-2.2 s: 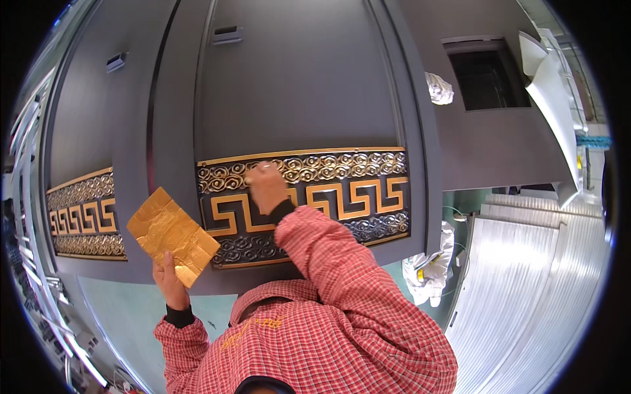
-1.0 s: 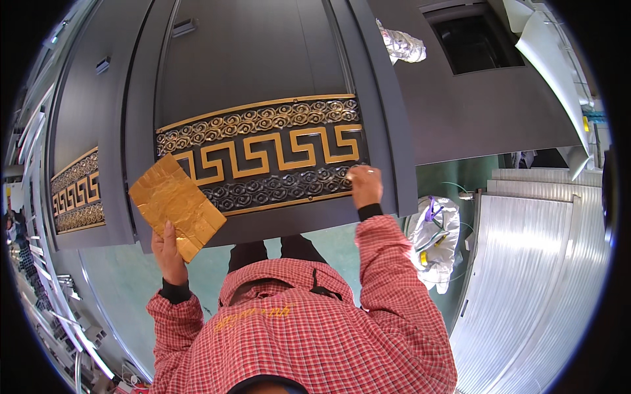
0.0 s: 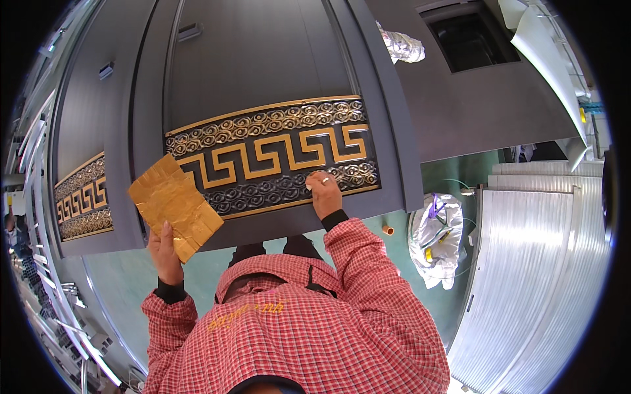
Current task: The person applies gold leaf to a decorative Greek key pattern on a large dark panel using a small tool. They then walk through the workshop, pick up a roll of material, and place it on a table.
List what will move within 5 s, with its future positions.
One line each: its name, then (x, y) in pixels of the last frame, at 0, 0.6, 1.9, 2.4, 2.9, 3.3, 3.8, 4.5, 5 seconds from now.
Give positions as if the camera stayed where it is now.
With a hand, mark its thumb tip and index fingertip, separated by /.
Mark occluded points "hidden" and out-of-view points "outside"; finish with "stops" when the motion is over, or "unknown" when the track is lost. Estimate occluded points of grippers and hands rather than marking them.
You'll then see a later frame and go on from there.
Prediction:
large gold foil sheet: (175, 206) (185, 214) (174, 217) (157, 209) (143, 205) (144, 204) (144, 211) (146, 205) (136, 200)
small gold foil piece: (311, 182) (349, 180) (294, 182) (294, 185) (308, 188) (270, 189) (288, 189) stops
tiny copper-colored foil scrap: hidden hidden hidden (267, 172) (267, 172) (267, 172) (272, 168) (315, 223) hidden
left hand: (164, 224)/(166, 210) (176, 231)/(179, 219) (165, 234)/(167, 222) (148, 223)/(152, 212) (134, 220)/(138, 210) (134, 218)/(138, 208) (136, 226)/(139, 216) (137, 220)/(140, 210) (126, 215)/(130, 204)
right hand: (321, 182)/(315, 179) (350, 181)/(342, 181) (302, 184)/(295, 182) (302, 187)/(294, 183) (309, 190)/(303, 185) (276, 190)/(270, 187) (302, 175)/(297, 168) (337, 219)/(338, 221) (298, 206)/(296, 192)

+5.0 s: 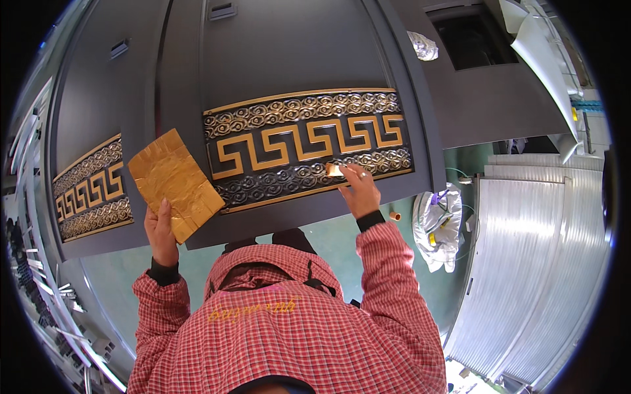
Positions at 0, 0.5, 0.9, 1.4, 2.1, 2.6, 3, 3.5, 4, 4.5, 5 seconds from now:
large gold foil sheet: (175, 184) (164, 194) (159, 196) (152, 199) (138, 208) (135, 211) (134, 213) (137, 209) (139, 206) (138, 210) (134, 217)
small gold foil piece: (335, 169) (304, 174) (320, 172) (282, 178) (266, 182) (275, 181) (284, 187) (262, 193) (252, 196) (233, 199) (246, 188)
left hand: (163, 202)/(166, 190) (153, 211)/(157, 200) (149, 211)/(153, 200) (141, 216)/(144, 205) (130, 222)/(133, 212) (127, 226)/(130, 215) (127, 227)/(130, 217) (128, 223)/(132, 213) (130, 221)/(133, 211) (128, 225)/(131, 214) (126, 233)/(129, 223)
right hand: (345, 187)/(345, 174) (309, 178)/(303, 174) (318, 173)/(315, 170) (287, 180)/(280, 175) (266, 185)/(260, 182) (267, 184)/(264, 180) (276, 189)/(272, 188) (262, 192)/(259, 192) (256, 196)/(254, 197) (236, 200)/(233, 200) (247, 187)/(247, 188)

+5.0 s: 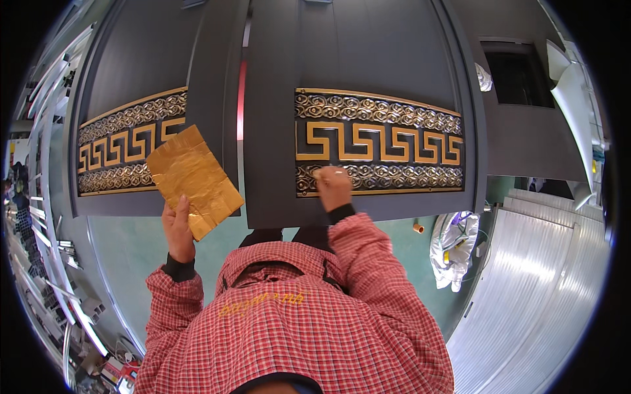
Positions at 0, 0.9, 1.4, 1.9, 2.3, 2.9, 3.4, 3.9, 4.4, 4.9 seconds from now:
large gold foil sheet: (194, 181) (218, 178) (254, 178) (257, 188) (255, 217) (243, 260) (305, 309) (316, 317) (317, 314) (316, 309)
small gold foil piece: (317, 174) (361, 182) (386, 181) (400, 172) (373, 176) (371, 173) (372, 175) (401, 173) (413, 167) (417, 177)
left hand: (181, 198)/(185, 187) (206, 194)/(208, 181) (242, 197)/(243, 182) (245, 208)/(244, 193) (248, 238)/(243, 224) (246, 282)/(241, 269) (313, 326)/(305, 316) (325, 331)/(317, 322) (325, 328)/(317, 319) (323, 324)/(316, 314)
right hand: (323, 174)/(323, 175) (366, 180)/(366, 182) (387, 183)/(384, 182) (410, 168)/(406, 165) (375, 176)/(373, 173) (378, 177)/(374, 176) (380, 173)/(378, 176) (402, 172)/(401, 168) (409, 167)/(411, 165) (416, 175)/(416, 175)

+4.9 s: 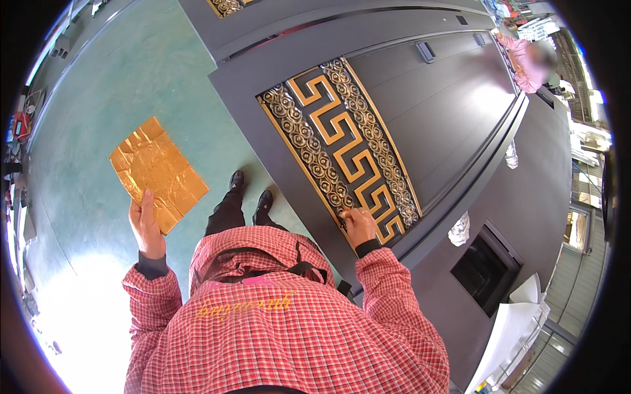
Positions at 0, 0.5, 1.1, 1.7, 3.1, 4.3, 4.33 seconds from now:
large gold foil sheet: (159, 174) (179, 151) (241, 55) (283, 46) (303, 86) (322, 98) (322, 97)
small gold foil piece: (344, 214) (354, 215) (321, 170) (343, 226) (362, 234) (345, 221) (347, 221)
left hand: (146, 191)/(153, 181) (164, 166)/(171, 156) (220, 56)/(228, 55) (265, 40)/(273, 42) (287, 79)/(293, 75) (308, 90)/(312, 88) (309, 91)/(312, 89)
right hand: (345, 211)/(345, 210) (354, 216)/(357, 214) (325, 176)/(327, 176) (340, 224)/(340, 219) (360, 236)/(361, 232) (349, 233)/(349, 229) (346, 226)/(345, 222)

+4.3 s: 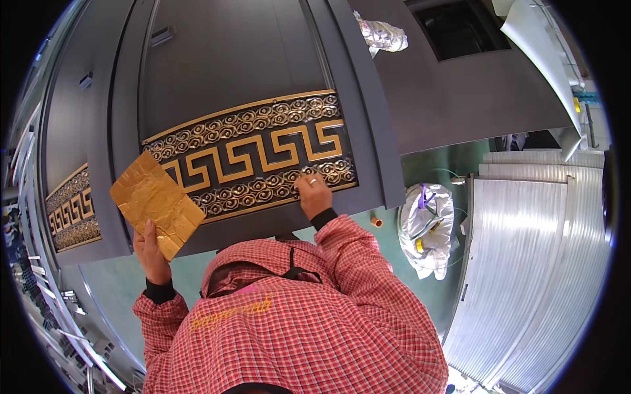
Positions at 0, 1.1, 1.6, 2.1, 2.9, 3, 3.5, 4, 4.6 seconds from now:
large gold foil sheet: (157, 204) (153, 210) (146, 210) (138, 215) (124, 218) (121, 216) (118, 218) (114, 217) (99, 220)
small gold foil piece: (298, 181) (294, 176) (277, 190) (273, 196) (247, 188) (244, 188) (249, 188) (249, 188) (246, 197)
left hand: (148, 222)/(150, 210) (145, 227)/(145, 213) (138, 228)/(138, 215) (130, 232)/(132, 220) (116, 233)/(119, 223) (114, 231)/(117, 220) (111, 234)/(115, 224) (107, 231)/(110, 221) (93, 233)/(97, 225)
right hand: (303, 185)/(298, 185) (299, 177)/(297, 176) (284, 193)/(277, 192) (284, 195)/(279, 195) (254, 188)/(247, 185) (249, 188)/(242, 186) (254, 189)/(250, 187) (254, 185)/(249, 185) (246, 198)/(245, 195)

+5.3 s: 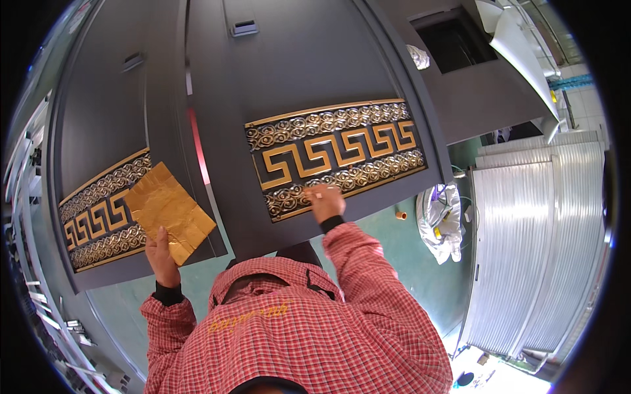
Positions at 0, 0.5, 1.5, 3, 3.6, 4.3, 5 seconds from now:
large gold foil sheet: (170, 212) (181, 194) (168, 200) (158, 204) (200, 188) (219, 172) (236, 157)
small gold foil piece: (310, 193) (315, 127) (268, 136) (308, 133) (298, 133) (346, 119) (332, 125)
left hand: (160, 228)/(162, 218) (171, 209)/(174, 200) (160, 215)/(163, 208) (151, 220)/(154, 212) (193, 204)/(190, 196) (216, 186)/(210, 179) (233, 169)/(226, 162)
right hand: (311, 190)/(309, 193) (319, 126)/(318, 123) (271, 136)/(271, 138) (310, 134)/(308, 134) (301, 135)/(296, 132) (349, 119)/(343, 114) (339, 132)/(334, 128)

